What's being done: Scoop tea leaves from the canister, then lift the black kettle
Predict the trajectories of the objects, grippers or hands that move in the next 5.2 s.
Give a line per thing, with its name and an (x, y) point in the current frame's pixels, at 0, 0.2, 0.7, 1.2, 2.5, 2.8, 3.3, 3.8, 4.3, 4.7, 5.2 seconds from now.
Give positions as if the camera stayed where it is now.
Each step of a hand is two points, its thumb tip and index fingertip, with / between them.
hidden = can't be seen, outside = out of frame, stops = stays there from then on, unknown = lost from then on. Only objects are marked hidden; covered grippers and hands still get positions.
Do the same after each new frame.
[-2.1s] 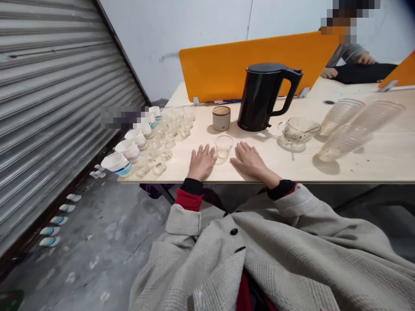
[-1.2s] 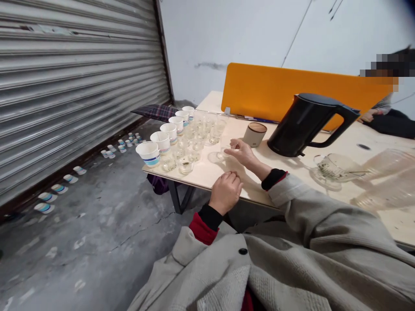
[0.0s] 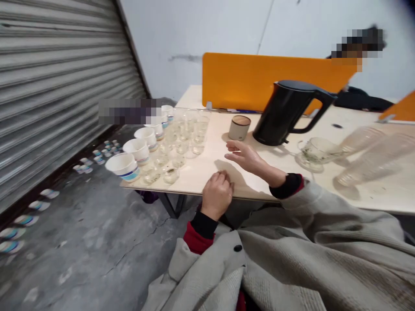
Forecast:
clear plastic cup: hidden hidden (362, 169) (357, 169) (301, 157) (249, 156) (242, 151) stops
grey ceramic tea canister: (239, 130) (239, 130) (239, 130) (239, 130) (239, 130) (239, 130) (239, 130) (239, 130) (237, 129) (262, 113) (248, 173)
round wooden lid: (241, 120) (241, 120) (241, 120) (241, 120) (241, 120) (241, 120) (241, 120) (241, 120) (239, 121) (270, 103) (254, 166)
left hand: (231, 183)/(231, 177) (232, 182)/(231, 175) (230, 180)/(230, 175) (229, 180)/(229, 174) (231, 181)/(231, 175) (231, 181)/(230, 175) (231, 182)/(231, 176) (231, 182)/(232, 176) (232, 182)/(232, 176) (232, 182)/(232, 176) (244, 187)/(234, 167)
right hand: (224, 156)/(223, 145) (288, 163)/(285, 156) (380, 171)/(374, 165) (368, 171)/(359, 170) (305, 162)/(299, 166) (253, 157)/(247, 161) (246, 152)/(241, 156) (248, 126)/(251, 113) (231, 125)/(236, 118) (258, 112)/(271, 90) (244, 178)/(245, 152)

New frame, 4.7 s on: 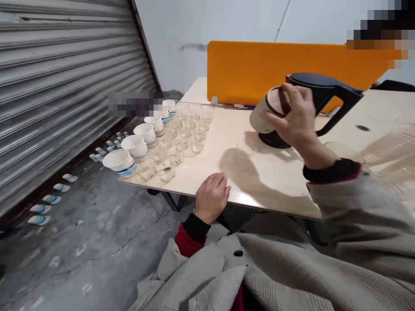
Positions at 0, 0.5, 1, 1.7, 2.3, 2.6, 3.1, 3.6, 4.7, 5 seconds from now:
grey ceramic tea canister: (267, 112) (245, 179) (244, 177) (246, 178) (244, 177) (244, 176) (244, 176) (246, 176) (246, 181) (245, 180)
round wooden lid: (278, 101) (252, 172) (251, 172) (283, 161) (283, 179) stops
long golden spoon: (350, 163) (350, 163) (350, 163) (350, 163) (350, 163) (350, 163) (347, 159) (381, 139) (264, 177) (260, 179)
left hand: (229, 186)/(230, 179) (241, 193)/(232, 171) (252, 189)/(238, 162) (253, 191)/(237, 164) (251, 190)/(236, 164) (253, 189)/(235, 163) (253, 189)/(235, 164) (255, 191)/(237, 163) (256, 197)/(237, 166) (256, 196)/(237, 166)
right hand: (263, 112)/(280, 85) (240, 184)/(245, 156) (238, 181)/(242, 156) (270, 165)/(276, 140) (291, 177)/(301, 158) (362, 158)/(381, 150) (368, 158)/(363, 157) outside (278, 178)/(273, 186) (271, 180)/(267, 187)

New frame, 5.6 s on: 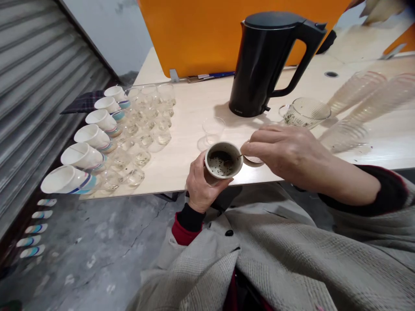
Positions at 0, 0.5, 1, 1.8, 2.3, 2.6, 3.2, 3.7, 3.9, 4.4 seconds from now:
grey ceramic tea canister: (222, 162) (228, 170) (224, 164) (218, 159) stops
long golden spoon: (239, 157) (237, 155) (231, 163) (236, 112) (226, 118) (226, 121) (344, 80) (319, 110) (323, 115) (327, 121)
left hand: (232, 177)/(206, 152) (233, 184)/(212, 159) (233, 177)/(207, 154) (228, 172)/(202, 150) stops
right hand: (257, 147)/(251, 159) (250, 158)/(250, 167) (245, 149)/(248, 160) (263, 108)/(257, 113) (244, 119)/(235, 123) (243, 118)/(234, 123) (376, 74)/(365, 78) (341, 101)/(336, 108) (338, 104)/(341, 111) (252, 162)/(249, 143)

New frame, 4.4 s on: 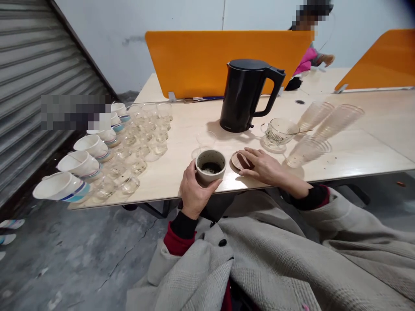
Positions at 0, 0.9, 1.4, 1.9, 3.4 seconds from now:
grey ceramic tea canister: (210, 168) (207, 170) (208, 169) (230, 118) (202, 123)
round wooden lid: (243, 162) (209, 162) (209, 162) (234, 106) (201, 113)
left hand: (218, 179)/(196, 159) (221, 178)/(198, 159) (219, 179)/(198, 159) (223, 181)/(208, 164) (219, 178)/(211, 166)
right hand: (240, 170)/(238, 154) (206, 175)/(199, 156) (207, 180)/(200, 156) (227, 121)/(227, 99) (215, 150)/(216, 133)

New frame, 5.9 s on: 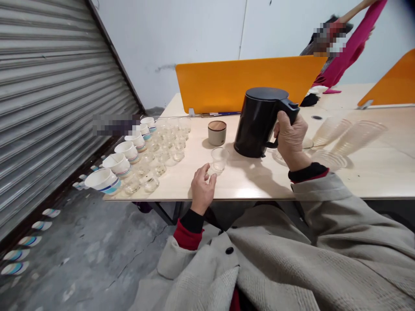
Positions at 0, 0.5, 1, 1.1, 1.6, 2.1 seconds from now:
black electric kettle: (259, 123) (264, 139) (273, 168) (272, 170) (266, 174) (266, 175)
left hand: (214, 174)/(211, 164) (231, 180)/(226, 168) (266, 190)/(253, 166) (266, 190)/(254, 167) (264, 191)/(255, 172) (264, 191)/(255, 172)

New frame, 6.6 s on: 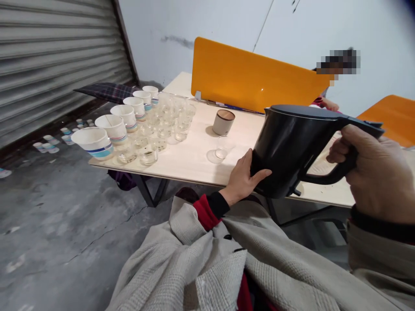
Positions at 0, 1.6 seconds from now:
black electric kettle: (289, 151) (267, 109)
left hand: (271, 171)/(254, 148) (215, 153)/(212, 146)

